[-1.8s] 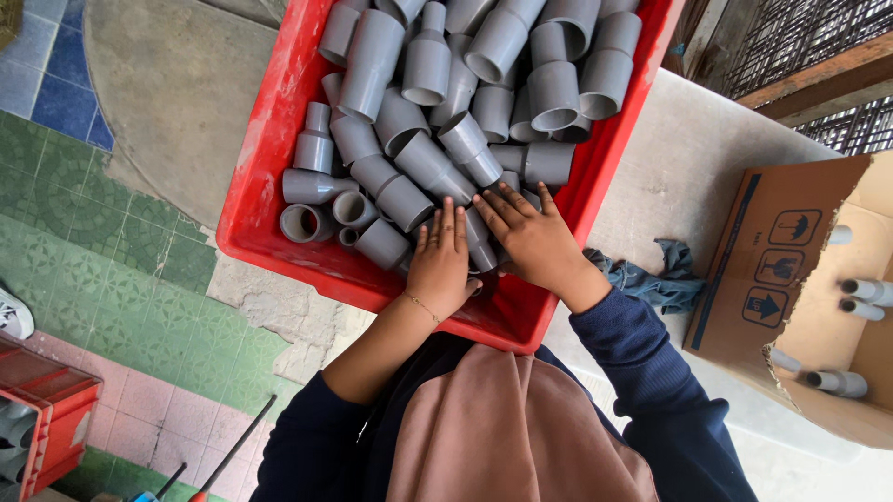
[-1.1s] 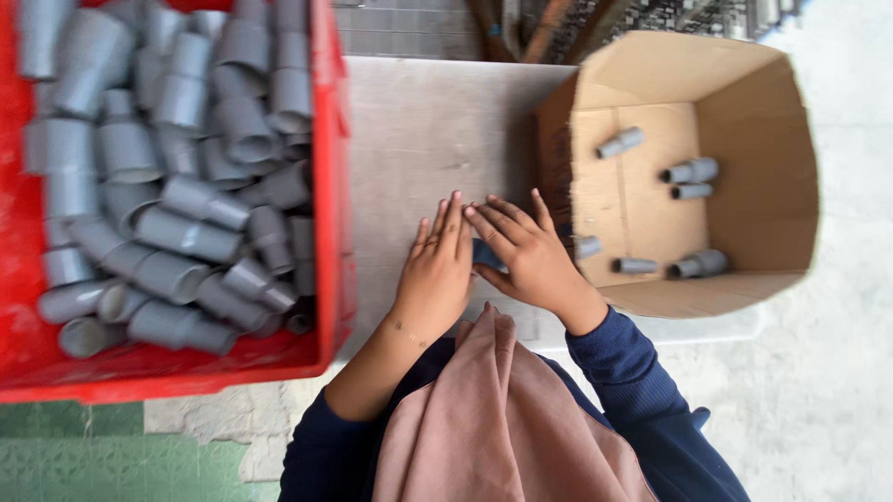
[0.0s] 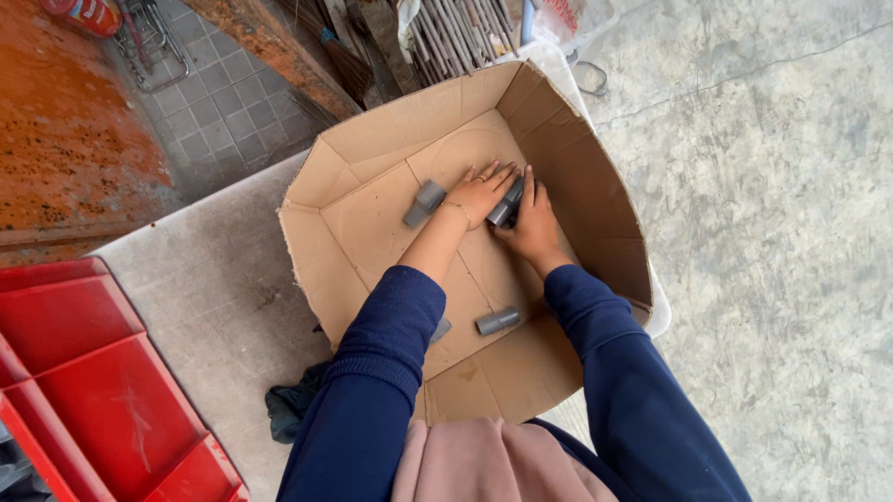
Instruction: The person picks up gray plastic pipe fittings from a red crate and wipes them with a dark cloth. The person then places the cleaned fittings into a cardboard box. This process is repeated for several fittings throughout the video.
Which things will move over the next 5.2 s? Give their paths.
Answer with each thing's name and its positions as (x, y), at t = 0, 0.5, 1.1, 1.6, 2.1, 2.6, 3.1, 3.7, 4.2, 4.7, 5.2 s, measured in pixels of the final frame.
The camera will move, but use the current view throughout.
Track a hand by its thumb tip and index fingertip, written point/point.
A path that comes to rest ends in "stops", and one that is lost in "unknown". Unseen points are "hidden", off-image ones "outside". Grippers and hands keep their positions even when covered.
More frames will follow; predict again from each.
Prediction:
gray plastic pipe reducer: (507, 202) (415, 240) (239, 450) (291, 403) (305, 393) (301, 401) (294, 404) (288, 400) (277, 349) (309, 349) (287, 405)
dark blue cloth: (293, 404) (293, 404) (298, 394) (328, 363) (316, 377) (324, 372) (329, 360) (322, 373) (331, 349) (319, 359) (322, 351)
left hand: (481, 205)/(515, 173) (394, 304)/(392, 218) (245, 498)/(178, 475) (291, 450)/(245, 417) (311, 433)/(268, 400) (303, 443)/(254, 411) (298, 450)/(245, 423) (292, 443)/(246, 420) (284, 426)/(226, 396) (307, 393)/(280, 371) (285, 453)/(238, 405)
right hand: (494, 228)/(530, 166) (412, 297)/(422, 203) (288, 461)/(224, 436) (289, 419)/(272, 401) (275, 436)/(246, 426) (295, 427)/(266, 415) (307, 409)/(274, 403) (304, 438)/(272, 438) (311, 401)/(300, 393) (310, 391)/(300, 382) (300, 402)/(284, 388)

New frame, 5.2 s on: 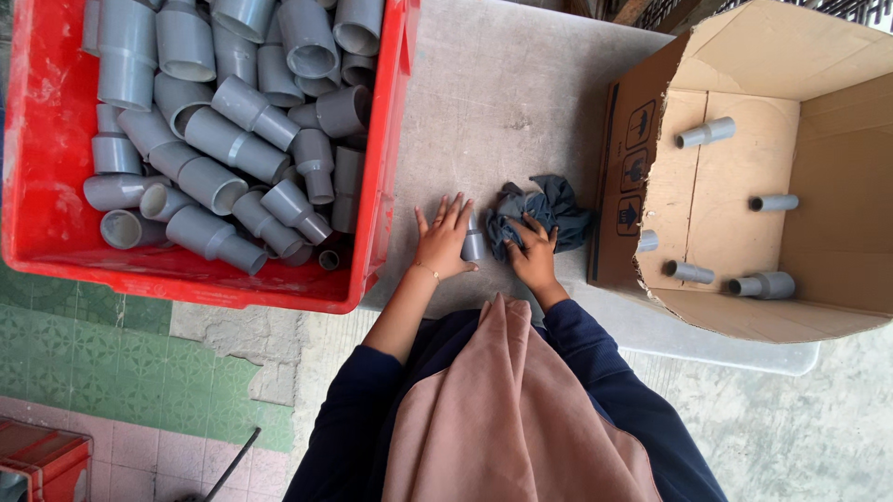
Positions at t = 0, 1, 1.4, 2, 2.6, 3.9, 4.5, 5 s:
gray plastic pipe reducer: (472, 240) (467, 250) (471, 249) (472, 250) (459, 261) (457, 267) (464, 273) (452, 269)
dark blue cloth: (537, 215) (530, 218) (532, 220) (534, 227) (528, 222) (523, 230) (525, 232) (515, 235)
left hand: (474, 271)/(470, 202) (473, 281)/(453, 211) (474, 278)/(455, 212) (469, 282)/(453, 217) (472, 291)/(453, 217) (465, 306)/(441, 232) (467, 298)/(453, 229) (462, 297)/(440, 230)
right hand: (507, 239)/(506, 218) (494, 245)/(481, 222) (498, 253)/(482, 229) (507, 265)/(499, 244) (493, 248)/(484, 229) (490, 273)/(480, 252) (489, 266)/(479, 242) (467, 288)/(459, 268)

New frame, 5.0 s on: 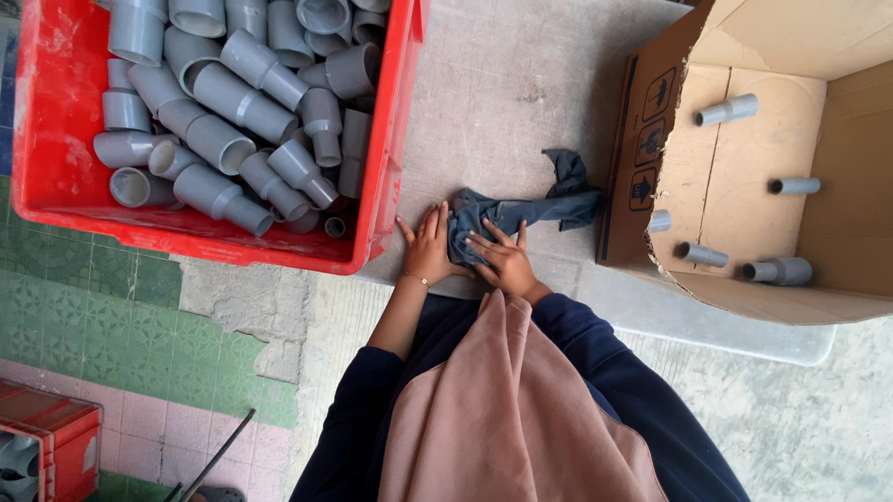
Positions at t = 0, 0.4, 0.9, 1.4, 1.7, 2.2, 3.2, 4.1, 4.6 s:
gray plastic pipe reducer: (458, 243) (457, 245) (474, 239) (331, 189) (342, 149) (352, 162) (345, 143) stops
gray plastic pipe reducer: (780, 271) (780, 271) (780, 271) (780, 271) (780, 271) (780, 271) (780, 271) (740, 282) (774, 225)
dark blue cloth: (522, 211) (528, 208) (541, 196) stops
left hand: (467, 272)/(446, 203) (469, 271)/(449, 203) (482, 283)/(452, 193) (336, 240)/(262, 128) (309, 181)/(291, 77) (323, 183)/(332, 82) (692, 234)/(785, 179) (760, 268)/(793, 264) (768, 239)/(824, 195)
right hand: (472, 262)/(464, 242) (485, 233)/(479, 210) (490, 289)/(501, 199) (324, 219)/(266, 116) (338, 181)/(305, 89) (333, 188)/(335, 91) (726, 236)/(801, 176) (768, 292)/(810, 249) (812, 247)/(872, 185)

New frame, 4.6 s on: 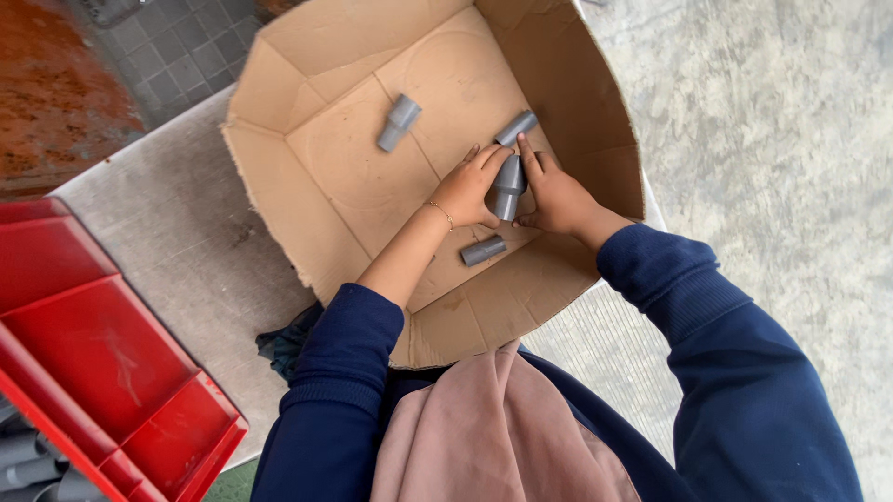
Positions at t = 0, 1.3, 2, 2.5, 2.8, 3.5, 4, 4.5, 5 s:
gray plastic pipe reducer: (508, 187) (264, 387) (292, 357) (280, 366) (276, 367) (272, 365) (267, 362) (270, 359) (262, 368)
dark blue cloth: (286, 344) (303, 328) (312, 321) (302, 324) (309, 311) (301, 325) (281, 299) (276, 283) (274, 288)
left hand: (494, 224)/(510, 150) (272, 425)/(218, 401) (297, 391)/(248, 362) (289, 400)/(226, 373) (281, 408)/(223, 379) (277, 405)/(224, 380) (271, 401)/(214, 377) (276, 397)/(220, 373) (272, 404)/(205, 383)
right hand: (516, 227)/(524, 134) (283, 413)/(238, 395) (271, 374)/(245, 360) (266, 378)/(235, 363) (295, 367)/(259, 360) (260, 376)/(258, 365) (230, 332)/(202, 326) (265, 364)/(237, 354) (263, 367)/(235, 355)

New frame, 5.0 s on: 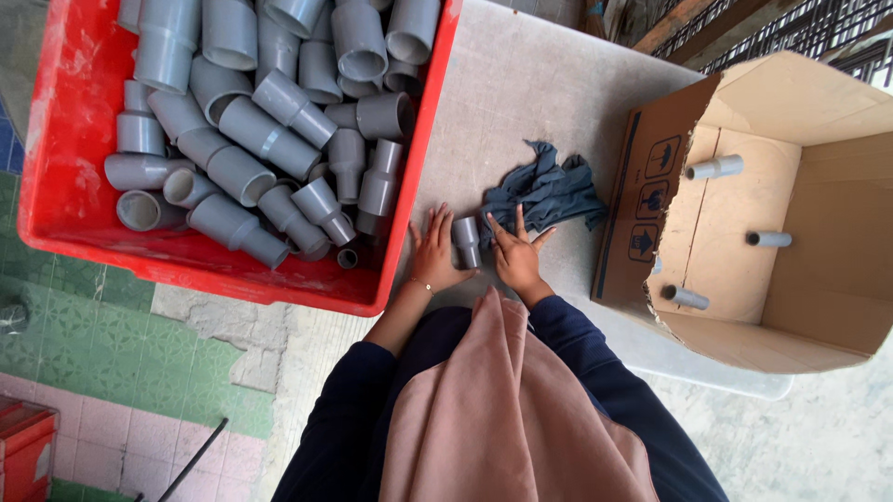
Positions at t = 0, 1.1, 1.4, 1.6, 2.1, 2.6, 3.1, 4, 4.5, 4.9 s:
gray plastic pipe reducer: (466, 241) (467, 241) (468, 243) (463, 241) (462, 242) (464, 241) (457, 243) (446, 256) (445, 264) (443, 264)
dark blue cloth: (541, 194) (536, 202) (531, 206) (534, 206) (531, 208) (537, 202) (530, 209) (525, 212) (525, 217) (520, 219)
left hand: (473, 273)/(453, 212) (464, 273)/(449, 217) (468, 272)/(462, 214) (469, 270)/(458, 217) (466, 268)/(453, 213) (472, 274)/(446, 214) (465, 277)/(443, 218) (453, 279)/(445, 228) (458, 298)/(444, 235) (461, 300)/(430, 232)
right hand: (494, 241)/(487, 213) (490, 258)/(482, 239) (476, 244)/(469, 220) (474, 240)/(468, 217) (467, 249)/(459, 226) (481, 241)/(477, 220) (475, 262)/(464, 245) (464, 273)/(455, 259) stops

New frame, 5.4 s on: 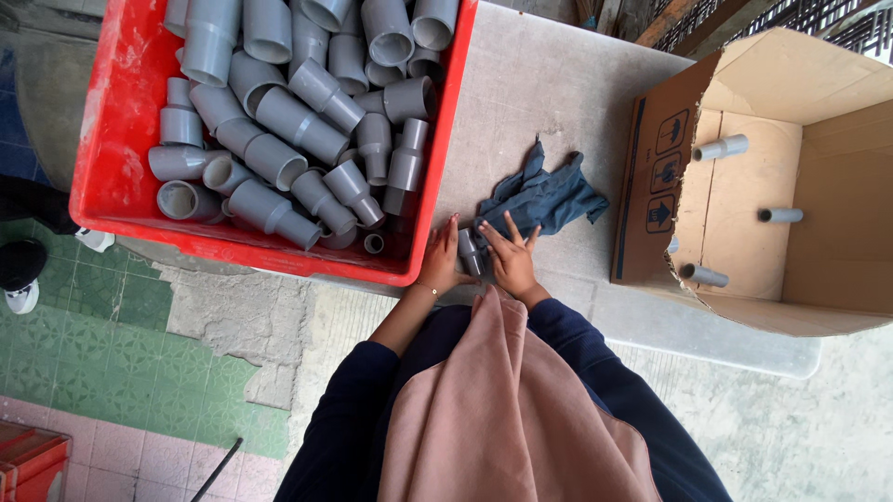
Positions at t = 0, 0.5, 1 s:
right hand: (489, 245)/(478, 225) (483, 271)/(467, 259) (495, 281)/(503, 222)

